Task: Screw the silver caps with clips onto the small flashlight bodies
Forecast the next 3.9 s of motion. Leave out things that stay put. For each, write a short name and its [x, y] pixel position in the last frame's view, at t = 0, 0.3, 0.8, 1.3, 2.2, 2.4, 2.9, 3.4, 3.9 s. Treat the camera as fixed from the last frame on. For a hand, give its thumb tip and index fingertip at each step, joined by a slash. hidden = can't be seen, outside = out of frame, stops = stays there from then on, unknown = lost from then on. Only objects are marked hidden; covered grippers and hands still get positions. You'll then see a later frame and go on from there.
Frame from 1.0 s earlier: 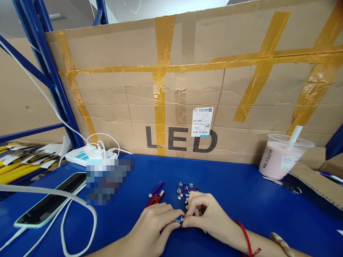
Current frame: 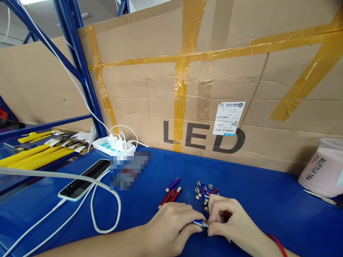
right hand: [200, 232]/[210, 233] [198, 238]/[208, 233] [196, 234]/[206, 234] [198, 237]/[207, 232] [202, 238]/[210, 232] [201, 237]/[209, 232] [203, 242]/[210, 233] [202, 243]/[212, 235] [199, 226]/[214, 230]

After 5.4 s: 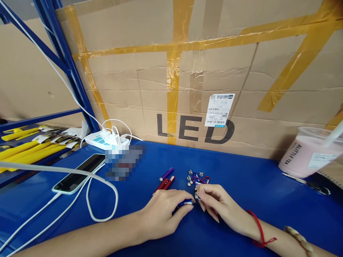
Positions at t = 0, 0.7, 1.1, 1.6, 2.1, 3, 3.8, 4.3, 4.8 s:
blue mini flashlight body: [186, 203] [186, 204] [186, 200] [186, 201] [185, 201] [185, 202] [184, 200] [183, 197] [183, 196]
silver cap with clip: [197, 196] [195, 196] [196, 200] [193, 201] [194, 202] [193, 203] [192, 202] [190, 198] [191, 196]
left hand: [191, 207]/[195, 206] [190, 206]/[195, 207] [189, 203]/[194, 202] [189, 204]/[195, 200] [188, 204]/[193, 192] [189, 204]/[193, 203] [187, 202]/[194, 200] [186, 198]/[192, 197] [186, 197]/[189, 197]
right hand: [196, 190]/[205, 208] [195, 191]/[203, 209] [195, 195]/[204, 212] [191, 200]/[203, 214] [191, 201]/[201, 215] [192, 199]/[203, 218] [190, 198]/[199, 217] [189, 200]/[197, 213] [194, 199]/[191, 196]

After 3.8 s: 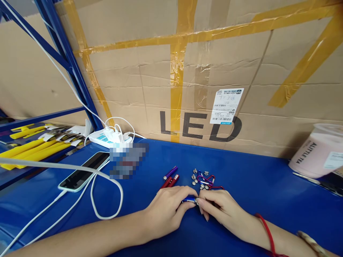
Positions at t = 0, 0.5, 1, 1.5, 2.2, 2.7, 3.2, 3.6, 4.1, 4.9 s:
left hand: [192, 202]/[199, 199] [191, 197]/[197, 196] [190, 196]/[194, 196] [191, 201]/[189, 205] [192, 201]/[192, 209] [192, 201]/[195, 200] [193, 201]/[195, 200] [191, 199]/[197, 197] [192, 204]/[194, 208] [191, 204]/[193, 212]
right hand: [195, 198]/[205, 216] [195, 199]/[203, 213] [199, 198]/[196, 196] [198, 201]/[197, 206] [194, 202]/[200, 209] [195, 198]/[200, 204] [195, 199]/[199, 203] [197, 198]/[199, 201] [204, 198]/[202, 209] [194, 201]/[202, 222]

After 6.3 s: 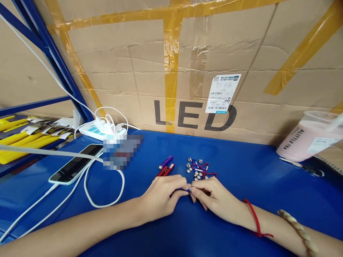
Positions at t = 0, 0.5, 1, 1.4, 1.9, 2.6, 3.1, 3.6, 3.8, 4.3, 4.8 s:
blue mini flashlight body: [186, 190] [185, 186] [185, 184] [184, 181] [186, 191] [185, 188] [180, 178] [183, 181] [182, 182] [179, 179] [174, 174]
silver cap with clip: [190, 191] [192, 186] [189, 182] [188, 181] [190, 191] [190, 188] [187, 177] [189, 181] [190, 182] [190, 176] [184, 174]
left hand: [185, 189]/[187, 196] [185, 187]/[194, 179] [184, 185]/[188, 186] [183, 182]/[188, 184] [184, 191]/[183, 198] [185, 190]/[186, 192] [183, 179]/[189, 178] [184, 183]/[188, 181] [185, 183]/[187, 182] [186, 181]/[189, 175] [180, 173]/[181, 170]
right hand: [188, 187]/[195, 204] [187, 185]/[199, 203] [187, 179]/[199, 203] [189, 181]/[193, 191] [187, 188]/[197, 206] [187, 185]/[197, 206] [190, 179]/[191, 172] [194, 182]/[189, 178] [194, 180]/[189, 179] [191, 182]/[189, 169] [187, 185]/[185, 172]

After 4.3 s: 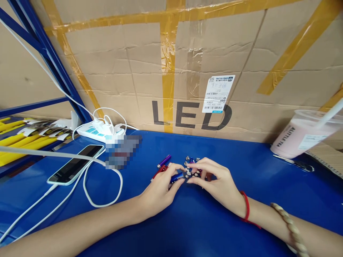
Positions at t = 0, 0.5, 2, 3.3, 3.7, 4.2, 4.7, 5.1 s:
blue mini flashlight body: [177, 177] [172, 171] [179, 178] [178, 177] [180, 178] [179, 180] [177, 173] [177, 175]
left hand: [183, 178]/[187, 173] [178, 170]/[179, 168] [183, 180]/[183, 180] [183, 179]/[183, 180] [185, 181]/[185, 183] [185, 183]/[186, 183] [180, 175]/[181, 179] [183, 176]/[182, 181]
right hand: [188, 179]/[186, 166] [185, 183]/[183, 170] [185, 185]/[184, 184] [189, 181]/[191, 180] [191, 174]/[189, 176] [190, 182]/[185, 182] [187, 175]/[179, 167] [188, 177]/[177, 173]

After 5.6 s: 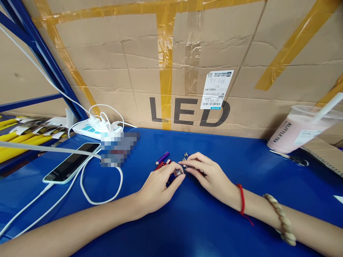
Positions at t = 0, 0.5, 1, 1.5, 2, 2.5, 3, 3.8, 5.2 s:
blue mini flashlight body: [177, 172] [179, 174] [180, 178] [181, 181] [180, 180] [178, 175] [181, 179] [181, 184] [182, 177]
silver cap with clip: hidden [187, 172] [186, 179] [186, 181] [185, 180] [184, 175] [188, 181] [188, 185] [187, 177]
left hand: [182, 174]/[181, 177] [182, 176]/[184, 179] [181, 179]/[182, 182] [182, 181]/[183, 183] [181, 179]/[183, 183] [179, 176]/[183, 176] [181, 180]/[183, 182] [184, 183]/[182, 186] [182, 176]/[186, 181]
right hand: [188, 167]/[180, 166] [185, 170]/[185, 172] [185, 180]/[187, 179] [181, 185]/[191, 186] [183, 183]/[188, 187] [191, 173]/[187, 174] [195, 173]/[191, 178] [189, 180]/[191, 185] [191, 177]/[191, 176]

